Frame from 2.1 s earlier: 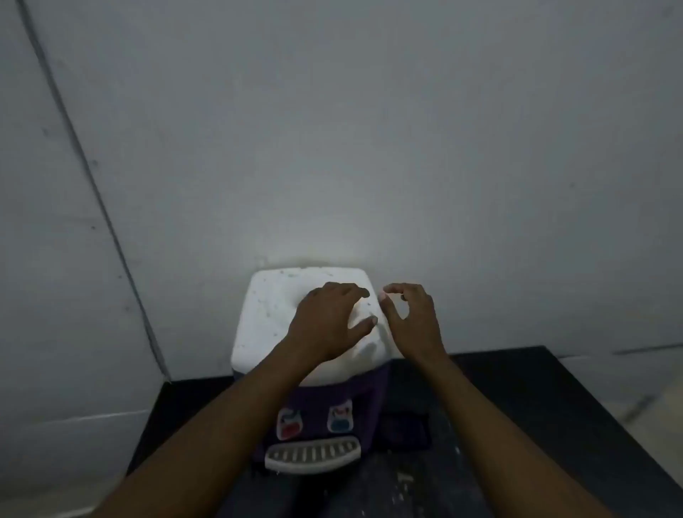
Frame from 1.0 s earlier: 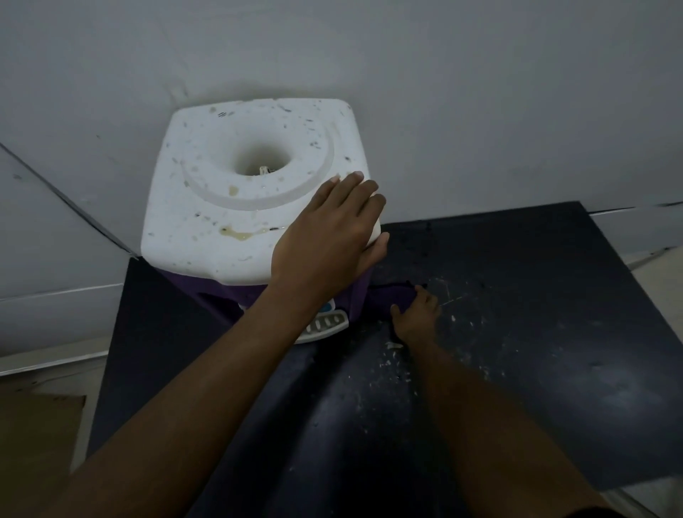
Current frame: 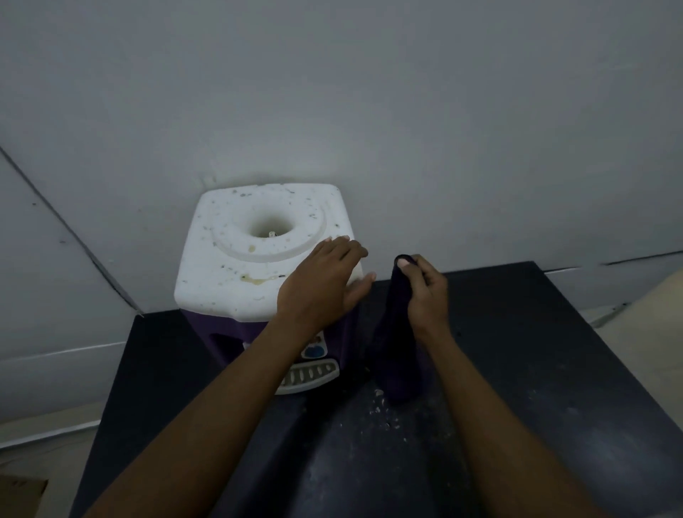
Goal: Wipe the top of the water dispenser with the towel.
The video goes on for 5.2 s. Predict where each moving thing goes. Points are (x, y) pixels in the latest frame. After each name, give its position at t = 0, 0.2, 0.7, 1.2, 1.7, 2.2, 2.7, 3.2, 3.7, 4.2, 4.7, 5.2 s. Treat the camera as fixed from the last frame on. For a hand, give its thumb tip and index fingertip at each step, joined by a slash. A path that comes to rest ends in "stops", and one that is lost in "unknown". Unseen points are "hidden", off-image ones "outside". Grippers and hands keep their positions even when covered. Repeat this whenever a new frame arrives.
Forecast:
purple towel with black trim: (398, 336) (384, 324) (324, 310) (224, 311) (253, 301) (217, 287) (212, 274) (213, 255) (212, 248) (221, 241) (233, 230) (215, 241)
left hand: (371, 274)/(364, 253) (366, 250)/(371, 234) (287, 279)/(273, 290) (128, 230)/(131, 228) (240, 255)/(206, 227) (204, 220)/(226, 201) (224, 208)/(234, 195) (246, 194)/(262, 185) (230, 196)/(249, 186) (268, 196)/(282, 184) (288, 187)/(300, 185) (229, 212)/(244, 193)
right hand: (401, 262)/(399, 283) (396, 238)/(400, 257) (356, 200)/(363, 226) (273, 217)/(280, 224) (283, 202)/(293, 186) (278, 199)/(295, 183) (276, 202)/(294, 182) (274, 206)/(294, 182) (280, 206)/(294, 182) (280, 205)/(293, 181) (278, 205)/(286, 180) (280, 206)/(296, 181)

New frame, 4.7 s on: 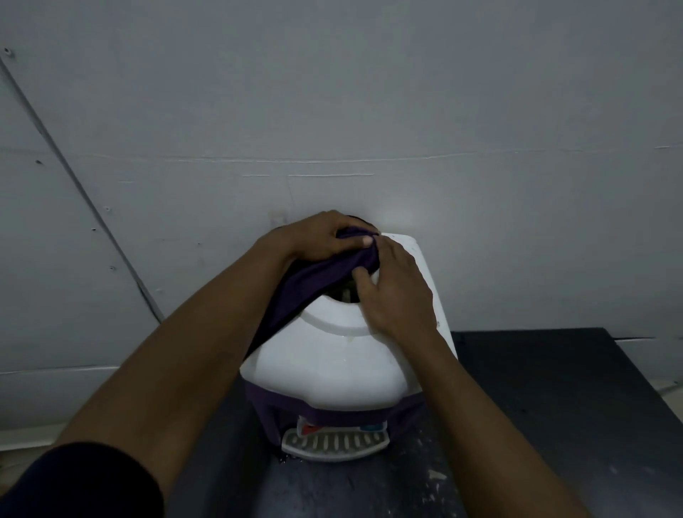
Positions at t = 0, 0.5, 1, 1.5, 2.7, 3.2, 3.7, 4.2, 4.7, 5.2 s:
purple towel with black trim: (304, 284) (288, 299) (284, 335) (286, 338) (290, 307) (281, 374) (288, 382) (317, 353) (315, 345) (293, 335)
left hand: (371, 242)/(380, 238) (307, 267)/(322, 245) (317, 306)/(326, 279) (318, 312)/(325, 286) (312, 255)/(321, 235) (298, 354)/(312, 328) (317, 378)/(324, 335) (370, 338)/(362, 294) (367, 336)/(348, 301) (329, 317)/(315, 246)
right hand: (361, 265)/(371, 234) (363, 265)/(380, 235) (361, 267)/(380, 236) (357, 267)/(379, 235) (358, 263)/(379, 234) (354, 265)/(378, 237) (364, 262)/(377, 237) (376, 252)/(376, 239) stops

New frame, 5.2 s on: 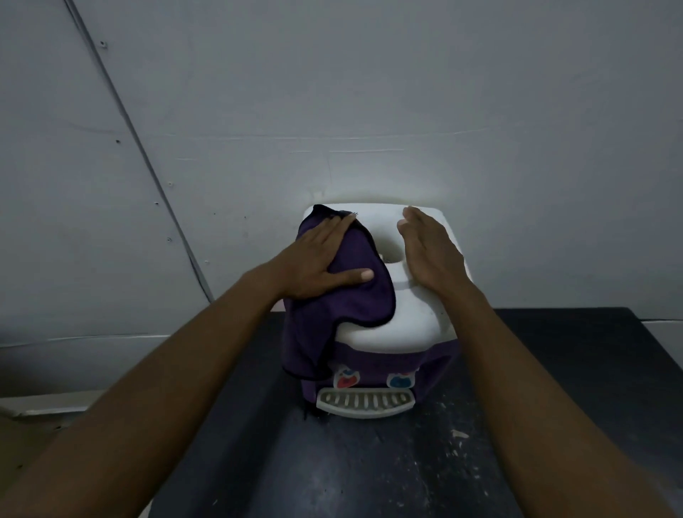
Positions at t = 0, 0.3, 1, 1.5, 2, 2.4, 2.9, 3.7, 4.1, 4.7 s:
purple towel with black trim: (334, 292) (336, 271) (344, 312) (358, 308) (359, 309) (379, 315) (379, 318) (410, 314) (420, 296) (412, 296)
left hand: (368, 274)/(352, 215) (379, 244)/(364, 201) (360, 257)/(333, 227) (408, 280)/(387, 250) (412, 289)/(393, 253) (426, 275)/(412, 235) (331, 238)/(330, 222) (409, 266)/(330, 220) (396, 259)/(329, 219) (365, 247)/(327, 218)
right hand: (406, 220)/(408, 208) (398, 222)/(408, 208) (399, 222)/(407, 209) (413, 212)/(396, 214) (415, 210)/(402, 223) (446, 239)/(434, 218) (362, 295)/(346, 261) (419, 240)/(430, 226) (415, 225)/(403, 213) (409, 235)/(390, 210)

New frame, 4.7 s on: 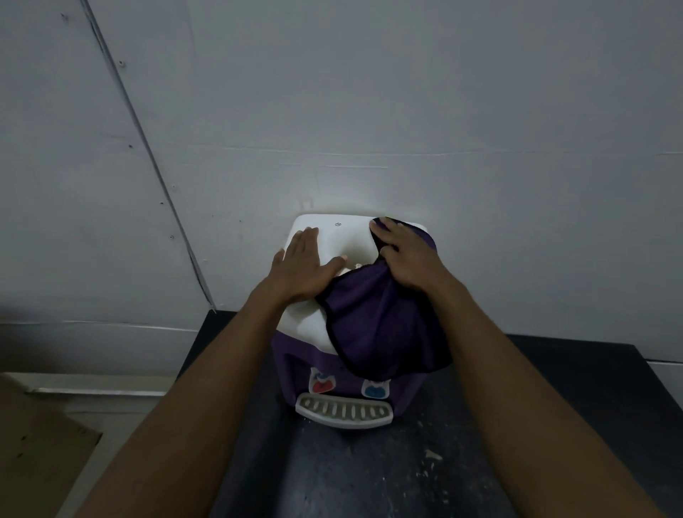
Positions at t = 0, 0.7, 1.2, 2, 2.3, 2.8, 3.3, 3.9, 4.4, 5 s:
purple towel with black trim: (386, 308) (387, 311) (384, 288) (392, 292) (394, 316) (397, 305) (397, 309) (395, 327) (385, 345) (380, 326)
left hand: (342, 256)/(312, 227) (338, 241)/(329, 221) (342, 242)/(329, 219) (341, 244)/(328, 221) (343, 243)/(329, 223) (335, 241)/(329, 218) (335, 235)/(330, 218) (332, 235)/(330, 219) (330, 236)/(330, 222) (322, 232)/(329, 220)
right hand: (386, 248)/(372, 223) (406, 248)/(411, 232) (357, 221)/(340, 217) (397, 227)/(381, 222) (423, 272)/(420, 246) (407, 237)/(393, 222) (422, 262)/(418, 240) (365, 320)/(359, 297) (393, 315)/(382, 295) (309, 297)/(304, 278)

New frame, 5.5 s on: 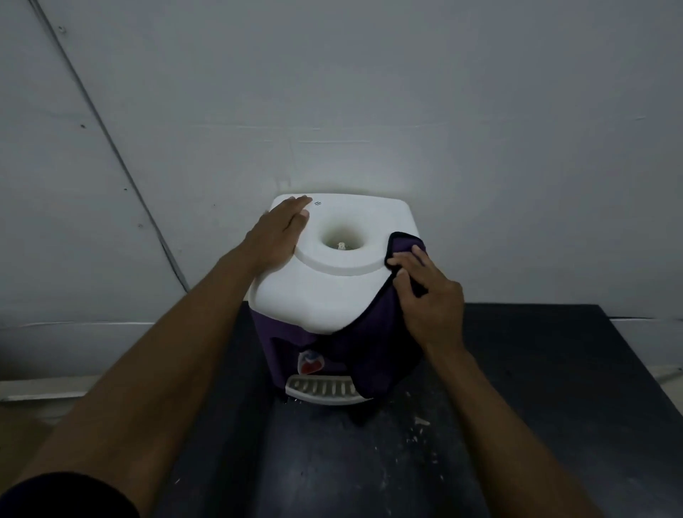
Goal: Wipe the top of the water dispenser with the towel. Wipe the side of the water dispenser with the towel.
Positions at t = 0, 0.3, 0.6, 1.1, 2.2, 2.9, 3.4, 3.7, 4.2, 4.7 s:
purple towel with black trim: (382, 326) (392, 304) (393, 296) (385, 302) (403, 291) (441, 253) (423, 244) (428, 252) (420, 258) (418, 277)
left hand: (304, 213)/(310, 202) (304, 211)/(311, 200) (306, 207)/(310, 202) (303, 208)/(312, 197) (316, 208)/(306, 198) (417, 227)/(399, 203) (421, 225)/(399, 208) (419, 225)/(400, 208) (424, 229)/(401, 206) (424, 228)/(403, 206)
right hand: (404, 272)/(393, 259) (400, 239)/(393, 221) (388, 224)/(386, 206) (400, 232)/(401, 214) (412, 241)/(403, 247) (443, 234)/(435, 229) (420, 226)/(410, 227) (422, 243)/(413, 241) (415, 246)/(412, 231) (417, 258)/(408, 245)

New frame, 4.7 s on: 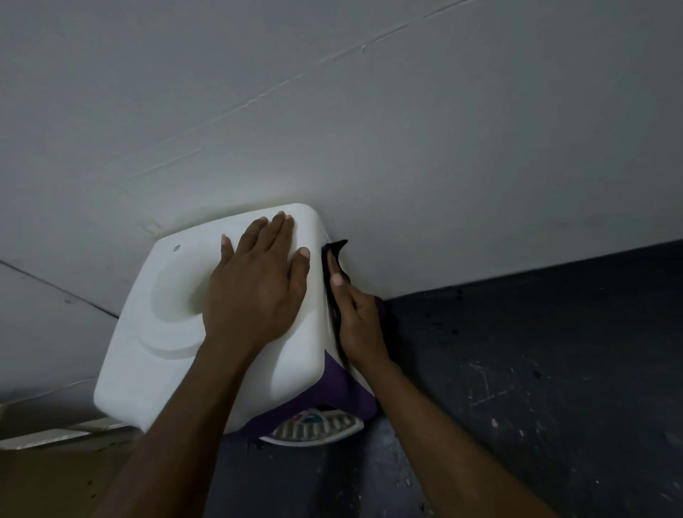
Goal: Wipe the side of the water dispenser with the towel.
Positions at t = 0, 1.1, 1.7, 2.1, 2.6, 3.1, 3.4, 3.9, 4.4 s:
purple towel with black trim: (345, 299) (345, 337) (343, 293) (352, 319) (350, 316) (350, 311) (347, 302) (347, 305) (348, 308)
right hand: (332, 277)/(327, 257) (334, 318)/(328, 289) (339, 264)/(334, 253) (344, 323)/(329, 297) (339, 300)/(338, 278) (343, 300)/(343, 279) (344, 287)/(343, 270) (343, 287)/(342, 271) (338, 291)/(338, 283)

